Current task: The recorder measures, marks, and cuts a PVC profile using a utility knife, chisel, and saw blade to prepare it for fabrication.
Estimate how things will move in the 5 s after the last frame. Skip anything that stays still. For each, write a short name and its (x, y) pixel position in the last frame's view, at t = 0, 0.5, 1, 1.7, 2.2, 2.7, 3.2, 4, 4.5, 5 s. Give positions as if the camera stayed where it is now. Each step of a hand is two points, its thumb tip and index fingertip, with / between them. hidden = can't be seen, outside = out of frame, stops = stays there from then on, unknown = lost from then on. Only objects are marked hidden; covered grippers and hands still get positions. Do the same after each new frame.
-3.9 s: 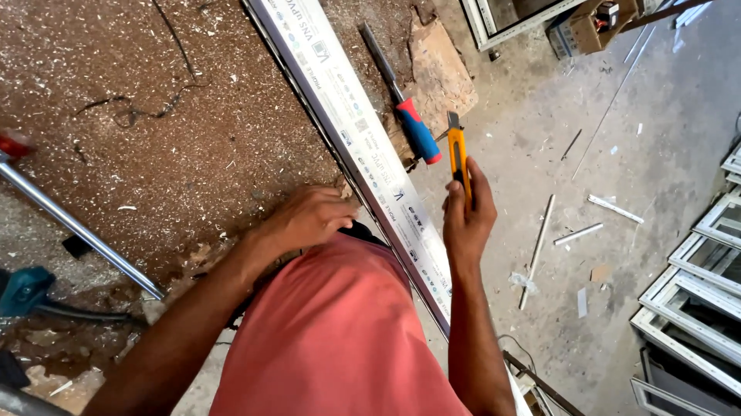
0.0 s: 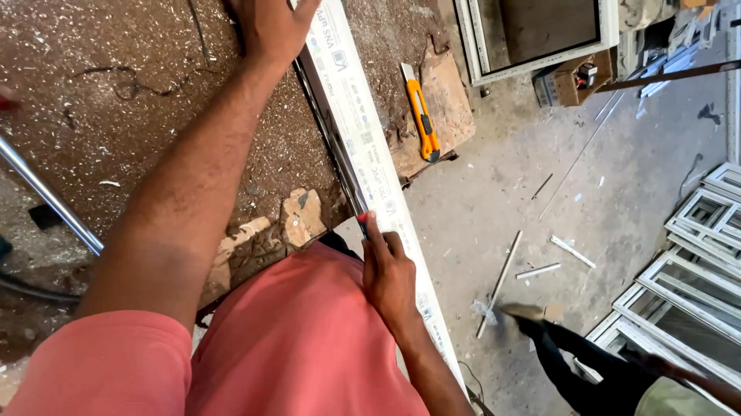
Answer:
chisel with blue and red handle: (362, 215) (345, 170) (348, 184) (332, 155) (324, 129) (309, 94) (305, 79) hidden hidden hidden
long white PVC profile: hidden hidden hidden (374, 161) (378, 165) (375, 163) (373, 158) hidden hidden (443, 396)
right hand: (366, 242)/(370, 209) (350, 203)/(355, 171) (355, 216)/(357, 180) (337, 191)/(342, 155) (327, 162)/(333, 126) (315, 131)/(317, 90) (313, 118)/(312, 74) unknown

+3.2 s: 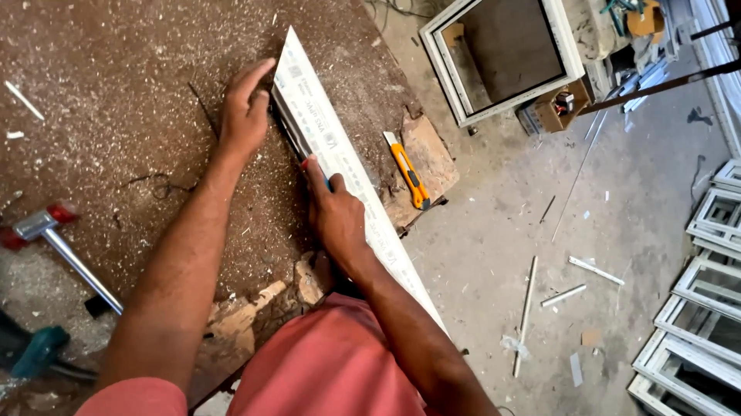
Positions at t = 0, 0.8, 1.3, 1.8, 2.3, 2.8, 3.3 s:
chisel with blue and red handle: (306, 161) hidden hidden hidden (423, 229) (354, 161) (336, 128)
long white PVC profile: (373, 214) hidden hidden outside (426, 228) (390, 181) (391, 177)

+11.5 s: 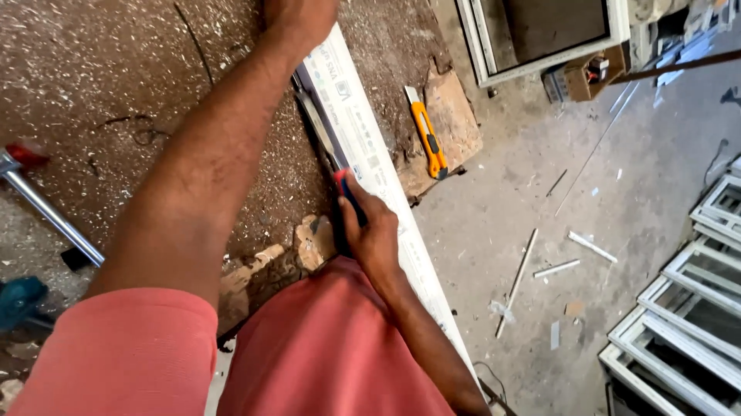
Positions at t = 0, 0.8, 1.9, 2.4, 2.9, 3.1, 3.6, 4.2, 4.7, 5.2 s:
chisel with blue and red handle: (339, 171) (319, 128) (325, 127) (327, 143) (312, 113) (320, 135) (314, 190) (373, 230) (355, 211) (363, 236)
long white PVC profile: hidden (384, 178) (387, 179) (386, 181) (389, 188) (388, 190) (385, 185) (379, 204) stops
right hand: (343, 202)/(350, 174) (332, 165)/(338, 137) (333, 167)/(340, 141) (334, 170)/(341, 139) (320, 148)/(326, 121) (325, 159)/(331, 131) (334, 225)/(332, 184) (384, 262)/(390, 235) (367, 276)/(366, 253) (370, 265)/(375, 233)

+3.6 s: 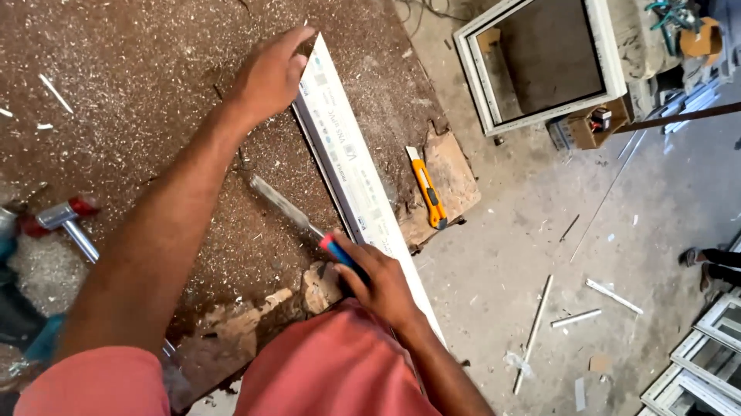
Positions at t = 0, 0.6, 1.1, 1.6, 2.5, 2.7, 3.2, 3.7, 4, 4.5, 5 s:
chisel with blue and red handle: (321, 237) (375, 274) (358, 255) (365, 278) (391, 348) (401, 360) (409, 397) (395, 309) (386, 308) (378, 285) (378, 299)
long white PVC profile: (387, 231) (387, 243) (387, 243) (387, 243) (387, 243) (387, 243) (387, 243) (380, 248) (387, 258) stops
left hand: (299, 79)/(308, 47) (263, 138)/(279, 110) (391, 305)/(399, 302) (351, 362)/(355, 371) (381, 361)/(390, 350) (381, 349)/(394, 328) (334, 348)/(337, 349) (412, 386)/(425, 373) (429, 368)/(460, 358) (437, 365)/(458, 361) (436, 360)/(458, 359)
right hand: (337, 269)/(337, 232) (384, 304)/(391, 278) (369, 317)/(368, 294) (371, 307)/(376, 276) (404, 390)/(409, 356) (409, 406)/(415, 371) outside/(424, 405) (404, 343)/(409, 315) (394, 340)/(399, 314) (385, 319)/(389, 295) (386, 327)/(392, 304)

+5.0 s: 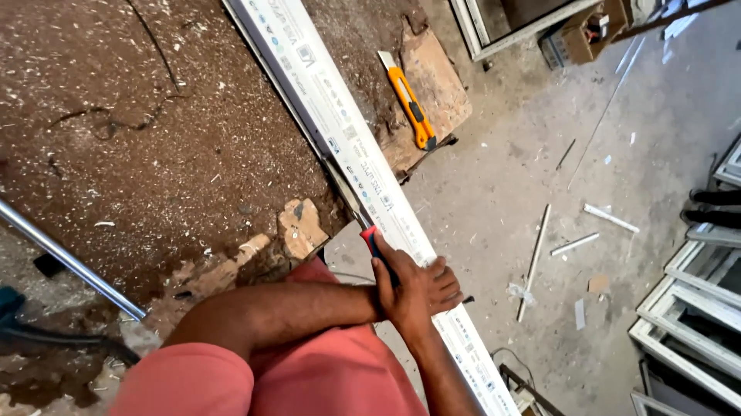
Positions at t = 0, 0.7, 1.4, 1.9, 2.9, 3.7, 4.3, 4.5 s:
chisel with blue and red handle: (365, 228) (352, 220) (348, 185) (341, 187) (340, 189) (323, 161) (309, 138) (304, 125)
long white PVC profile: (386, 202) (383, 183) (392, 182) (388, 186) (392, 183) (394, 178) (382, 170) (397, 176)
left hand: (436, 289)/(459, 286) (441, 293)/(458, 282) (439, 292)/(453, 289) (440, 292)/(456, 287) (438, 315)/(455, 285) (446, 291)/(453, 281) stops
right hand: (377, 257)/(381, 231) (365, 248)/(368, 223) (357, 221)/(361, 198) (353, 217)/(357, 193) (347, 222)/(352, 194) (330, 194)/(334, 166) (317, 171)/(321, 141) (314, 157)/(318, 127)

